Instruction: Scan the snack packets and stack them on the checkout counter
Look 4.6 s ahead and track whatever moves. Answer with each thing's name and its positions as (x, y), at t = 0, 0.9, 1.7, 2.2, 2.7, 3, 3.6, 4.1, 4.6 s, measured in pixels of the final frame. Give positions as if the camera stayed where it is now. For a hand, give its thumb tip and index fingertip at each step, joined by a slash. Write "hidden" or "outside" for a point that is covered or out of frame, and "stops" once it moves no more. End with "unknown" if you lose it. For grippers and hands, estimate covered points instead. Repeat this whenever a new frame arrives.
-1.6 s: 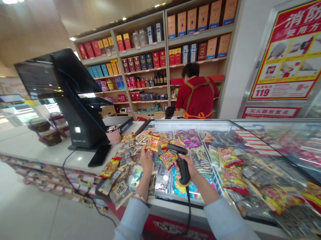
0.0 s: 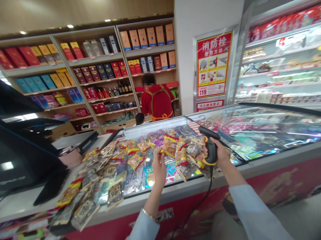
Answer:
black barcode scanner: (211, 147) (235, 152) (214, 146) (163, 152) (154, 157) (153, 160) (153, 160) (152, 163) (151, 163)
yellow and red snack packet: (170, 147) (184, 144) (189, 146) stops
yellow and red snack packet: (135, 160) (135, 160) (135, 160) (135, 160) (135, 160) (137, 160) (124, 157) (124, 158) (120, 160)
left hand: (162, 153)/(162, 149) (184, 149)/(181, 143) (140, 148)/(141, 140) (102, 159)/(104, 153) (125, 160)/(123, 153) (140, 165)/(134, 154) (128, 161)/(121, 152) (129, 162)/(119, 154) (125, 162)/(119, 152)
right hand: (209, 138)/(205, 140) (237, 145)/(231, 146) (215, 139)/(210, 140) (160, 144)/(158, 147) (151, 150)/(150, 154) (149, 151)/(148, 156) (149, 152)/(147, 156) (148, 154)/(146, 159) (148, 154)/(145, 159)

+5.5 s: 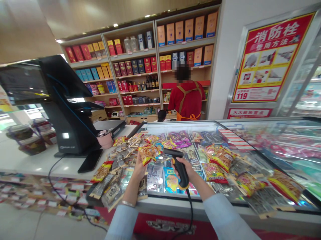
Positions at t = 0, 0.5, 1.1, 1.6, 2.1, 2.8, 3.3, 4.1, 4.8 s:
black barcode scanner: (180, 169) (190, 166) (299, 183) (297, 185) (301, 187) (300, 184) (202, 161) (169, 168) (167, 172)
yellow and red snack packet: (148, 154) (137, 148) (224, 160) (240, 172) (239, 173) (236, 176) stops
left hand: (152, 158)/(146, 146) (146, 150)/(136, 141) (219, 174)/(213, 150) (248, 184)/(237, 158) (250, 191)/(230, 156) (230, 180)/(211, 149) (158, 158)/(147, 144) (141, 161)/(135, 159) (132, 154)/(135, 151)
right hand: (176, 158)/(172, 163) (187, 154)/(182, 159) (301, 170)/(287, 169) (300, 175)/(288, 175) (305, 177)/(291, 176) (303, 174)/(288, 171) (201, 152)/(198, 155) (166, 157)/(163, 163) (162, 161)/(160, 167)

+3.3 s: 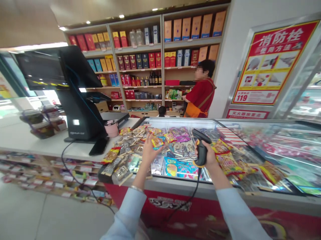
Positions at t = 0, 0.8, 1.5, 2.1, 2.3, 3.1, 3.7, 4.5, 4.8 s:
black barcode scanner: (202, 149) (171, 155) (170, 157) (169, 159) (169, 159) (181, 155) (268, 167) (279, 177) (278, 179)
dark snack packet with beige edges: (138, 149) (140, 148) (143, 147) (140, 145) (139, 145) (138, 143) (214, 172) (219, 175) (218, 175)
left hand: (162, 146)/(153, 133) (145, 149)/(140, 147) (139, 141)/(141, 139) (133, 142)/(137, 140) unknown
right hand: (201, 141)/(198, 144) (169, 146)/(166, 151) (166, 148)/(164, 153) (165, 150)/(163, 155) (165, 150)/(163, 155) (178, 144)/(175, 149) (270, 158)/(259, 158) (280, 169)/(270, 168) (281, 171)/(272, 169)

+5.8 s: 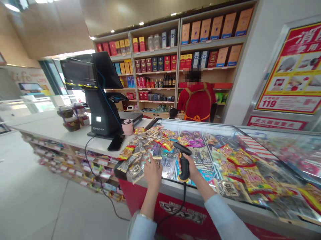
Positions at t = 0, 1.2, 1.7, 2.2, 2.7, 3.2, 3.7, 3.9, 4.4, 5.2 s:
black barcode scanner: (184, 163) (182, 169) (183, 171) (183, 170) (236, 170) outside outside outside (319, 193) (194, 161)
dark snack packet with beige edges: (155, 162) (148, 153) (148, 153) (149, 153) (189, 156) (236, 187) (236, 188) (236, 189) (223, 184) (223, 184)
left hand: (158, 164)/(150, 153) (144, 152)/(147, 147) (143, 152)/(147, 148) (145, 151)/(148, 147) (196, 161)/(196, 154) (242, 196)/(247, 184) (238, 194)/(244, 184) (238, 194)/(243, 184) (219, 174)/(222, 165) (141, 167)/(142, 159)
right hand: (182, 153)/(179, 156) (178, 159)/(175, 165) (178, 161)/(175, 167) (179, 159)/(176, 165) (235, 159)/(228, 160) outside outside outside outside/(306, 181) (193, 154)/(190, 155)

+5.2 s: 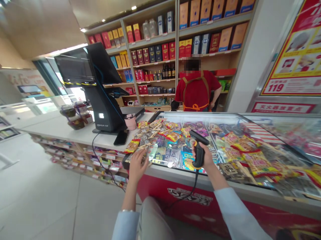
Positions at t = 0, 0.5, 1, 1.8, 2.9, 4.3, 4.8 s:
black barcode scanner: (199, 150) (192, 153) (193, 154) (193, 155) (195, 155) (237, 158) outside
dark snack packet with beige edges: (140, 160) (148, 155) (150, 155) (155, 133) (162, 138) (193, 141) (254, 130)
left hand: (148, 158)/(148, 151) (156, 155)/(156, 149) (147, 164)/(155, 150) (152, 133)/(159, 130) (161, 138)/(164, 135) (197, 149)/(194, 137) (261, 136)/(253, 125)
right hand: (198, 143)/(195, 144) (189, 145)/(187, 147) (190, 145)/(187, 148) (191, 145)/(188, 149) (194, 146)/(188, 150) (237, 148)/(227, 149) outside

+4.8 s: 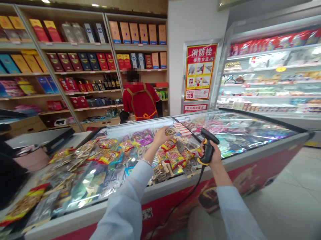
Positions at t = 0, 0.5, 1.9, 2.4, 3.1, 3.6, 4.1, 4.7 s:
black barcode scanner: (208, 147) (217, 152) (141, 160) (119, 177) (112, 171) (111, 173) stops
clear brown snack packet: hidden hidden (77, 165) (61, 171) (69, 164) (72, 161) (75, 159) (75, 159)
left hand: (173, 136)/(169, 128) (177, 139)/(176, 134) (85, 163)/(83, 156) (70, 168)/(69, 175) (75, 165)/(79, 169) (73, 166)/(78, 168) (71, 167)/(76, 168) (71, 167)/(75, 168)
right hand: (210, 141)/(204, 142) (219, 146)/(215, 146) (138, 153)/(136, 156) (114, 168)/(115, 172) (107, 163)/(106, 168) (106, 166)/(105, 171) stops

